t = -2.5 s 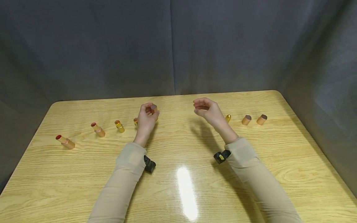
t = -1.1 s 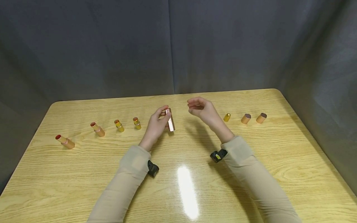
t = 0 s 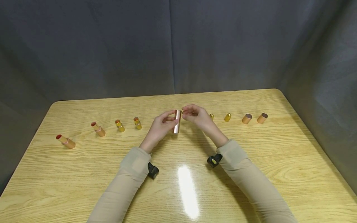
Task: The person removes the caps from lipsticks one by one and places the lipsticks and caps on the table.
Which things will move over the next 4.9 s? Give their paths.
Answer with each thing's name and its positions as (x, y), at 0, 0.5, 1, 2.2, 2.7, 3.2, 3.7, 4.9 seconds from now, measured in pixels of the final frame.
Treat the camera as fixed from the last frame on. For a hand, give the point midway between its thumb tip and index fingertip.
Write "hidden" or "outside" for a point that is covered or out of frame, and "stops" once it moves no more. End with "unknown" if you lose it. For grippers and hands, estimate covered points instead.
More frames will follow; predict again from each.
rose-gold lipstick: (176, 128) (177, 129) (178, 128) (176, 127) (175, 128) (175, 129) (175, 129) (170, 122)
rose-gold lipstick cap: (178, 115) (180, 117) (181, 115) (181, 115) (181, 115) (182, 115) (182, 114) (193, 104)
right hand: (183, 113) (182, 114) (183, 112) (183, 112) (183, 113) (184, 113) (185, 111) (195, 102)

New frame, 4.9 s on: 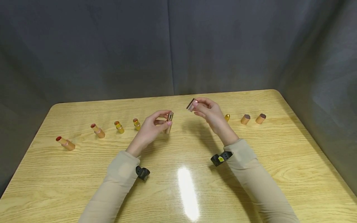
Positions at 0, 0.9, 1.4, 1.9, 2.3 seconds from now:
rose-gold lipstick: (169, 123) (152, 119) (149, 119) (139, 117) hidden
rose-gold lipstick cap: (192, 105) (198, 106) (202, 106) (207, 105) hidden
left hand: (173, 116) (156, 113) (152, 112) (143, 110) unknown
right hand: (194, 103) (199, 103) (203, 103) (207, 102) unknown

